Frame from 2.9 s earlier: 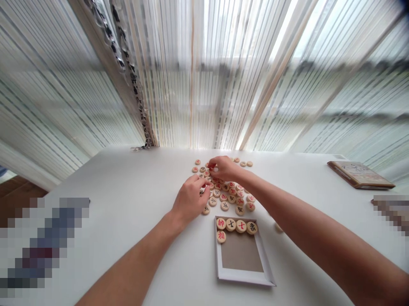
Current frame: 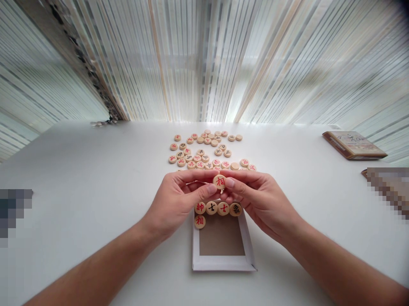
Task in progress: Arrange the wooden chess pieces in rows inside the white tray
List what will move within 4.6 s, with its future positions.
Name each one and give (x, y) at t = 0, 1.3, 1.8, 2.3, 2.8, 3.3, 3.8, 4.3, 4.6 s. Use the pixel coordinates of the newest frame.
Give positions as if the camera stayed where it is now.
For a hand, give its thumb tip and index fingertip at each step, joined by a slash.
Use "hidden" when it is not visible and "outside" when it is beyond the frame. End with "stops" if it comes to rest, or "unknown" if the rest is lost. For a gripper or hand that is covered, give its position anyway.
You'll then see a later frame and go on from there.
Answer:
round wooden chess piece with red 相 character: (219, 182) (220, 185) (225, 187) (227, 188) (221, 186) (222, 183) (221, 182) stops
left hand: (222, 186)/(221, 173) (224, 194)/(225, 178) (220, 193)/(231, 180) (225, 201)/(236, 182) (224, 193)/(229, 182) (218, 189)/(222, 179) (221, 188)/(221, 173) (223, 183)/(224, 168) (226, 187)/(226, 170)
right hand: (222, 180)/(217, 174) (222, 185)/(214, 188) (214, 201)/(215, 188) (218, 198)/(221, 199) (218, 195)/(212, 189) (220, 190)/(215, 181) (220, 193)/(221, 174) (222, 188)/(217, 171) (221, 189)/(217, 172)

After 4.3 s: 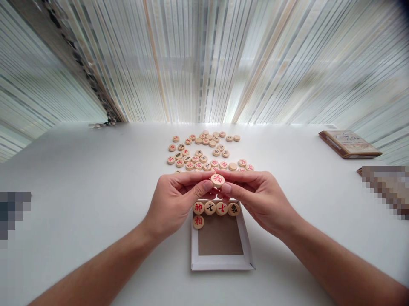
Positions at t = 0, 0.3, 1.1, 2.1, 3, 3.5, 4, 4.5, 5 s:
round wooden chess piece with red 相 character: (217, 180) (217, 180) (219, 184) (219, 185) (217, 184) (215, 183) (218, 187) (215, 185) (222, 188)
left hand: (220, 184)/(221, 169) (223, 188)/(222, 171) (223, 195)/(218, 178) (220, 185)/(222, 176) (224, 193)/(223, 177) (219, 184)/(225, 171) (222, 190)/(226, 177) (222, 182)/(220, 174) (223, 194)/(227, 181)
right hand: (219, 189)/(214, 172) (218, 190)/(214, 173) (218, 193)/(216, 173) (216, 194)/(215, 177) (218, 192)/(214, 186) (216, 190)/(215, 179) (213, 195)/(219, 189) (213, 196)/(213, 180) (212, 200)/(217, 190)

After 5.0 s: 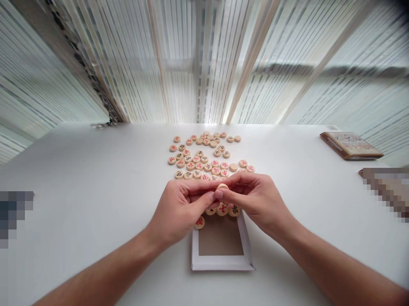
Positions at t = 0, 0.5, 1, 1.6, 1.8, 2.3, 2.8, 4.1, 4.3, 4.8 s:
round wooden chess piece with red 相 character: (222, 189) (222, 189) (218, 189) (216, 186) (215, 186) (203, 219) (199, 224) stops
left hand: (223, 194)/(227, 181) (226, 202)/(225, 180) (225, 191)/(222, 181) (224, 187)/(226, 180) (221, 184)/(228, 181) (195, 167)/(203, 172) (196, 170)/(205, 174) (192, 166)/(199, 169) (192, 166)/(199, 169) (181, 157)/(187, 159)
right hand: (212, 200)/(218, 191) (215, 196)/(217, 193) (214, 201)/(210, 183) (217, 194)/(210, 183) (218, 193)/(210, 182) (208, 225)/(198, 226) (204, 227)/(201, 233) (207, 226)/(206, 229) (207, 226)/(206, 230) (239, 170)/(235, 180)

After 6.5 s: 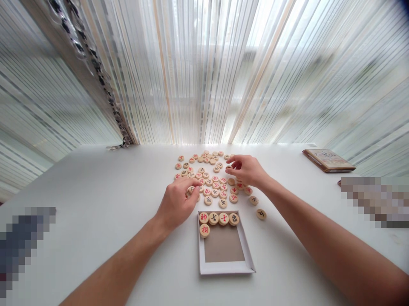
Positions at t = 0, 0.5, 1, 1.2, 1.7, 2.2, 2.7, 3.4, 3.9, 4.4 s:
round wooden chess piece with black 馬 character: (229, 167) (219, 195) (217, 197) (223, 199) (227, 204) (228, 205) (226, 204) (227, 202) (230, 204) (230, 211)
left hand: (197, 187)/(202, 188) (220, 199)/(218, 194) (219, 198)/(222, 193) (224, 200)/(229, 194) (226, 206)/(232, 201) (229, 208)/(234, 201) (225, 203)/(230, 198) (228, 204)/(228, 193) (230, 211)/(232, 196) (232, 217)/(245, 203)
right hand: (227, 169)/(227, 166) (217, 200)/(218, 190) (219, 201)/(218, 193) (226, 200)/(223, 195) (228, 211)/(228, 199) (227, 214)/(230, 204) (229, 205)/(224, 193) (229, 208)/(223, 191) (227, 218)/(228, 199) (228, 213)/(232, 210)

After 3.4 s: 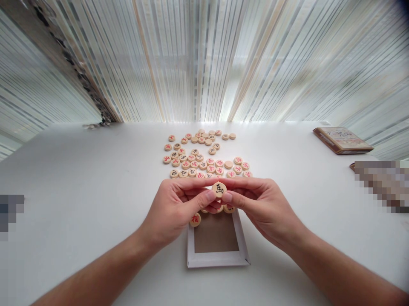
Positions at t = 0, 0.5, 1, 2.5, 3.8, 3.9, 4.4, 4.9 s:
round wooden chess piece with black 馬 character: (219, 190) (222, 193) (222, 201) hidden (222, 189) stops
left hand: (221, 193)/(222, 178) (223, 201)/(226, 183) (225, 208)/(241, 192) (228, 212)/(239, 195) (220, 193)/(222, 182) (223, 195)/(224, 182) (223, 192)/(223, 179) (224, 197)/(223, 187)
right hand: (221, 198)/(215, 177) (217, 212)/(220, 186) (219, 204)/(225, 200) (221, 208)/(226, 201) (224, 193)/(216, 178) (224, 193)/(215, 178) (224, 193)/(217, 177) (222, 197)/(217, 188)

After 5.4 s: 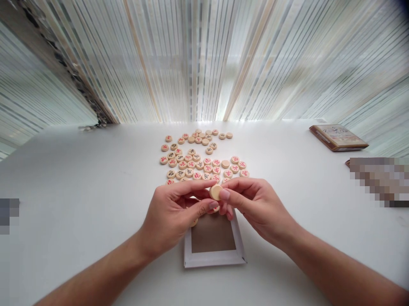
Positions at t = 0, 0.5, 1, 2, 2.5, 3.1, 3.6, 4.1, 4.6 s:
round wooden chess piece with black 馬 character: (216, 193) (217, 194) (219, 195) (220, 199) (217, 197) (208, 222) (204, 224) (203, 222) (202, 221)
left hand: (218, 204)/(222, 183) (219, 206)/(234, 195) (220, 205)/(226, 190) (221, 207)/(225, 193) (211, 199)/(219, 201) (193, 180)/(201, 179) (195, 182)/(203, 180) stops
right hand: (216, 198)/(214, 198) (211, 206)/(218, 208) (218, 197)/(215, 204) (217, 207)/(214, 208) (214, 209)/(211, 193) (214, 225)/(210, 223) (206, 227)/(207, 233) (204, 224)/(204, 229) (204, 224)/(204, 228)

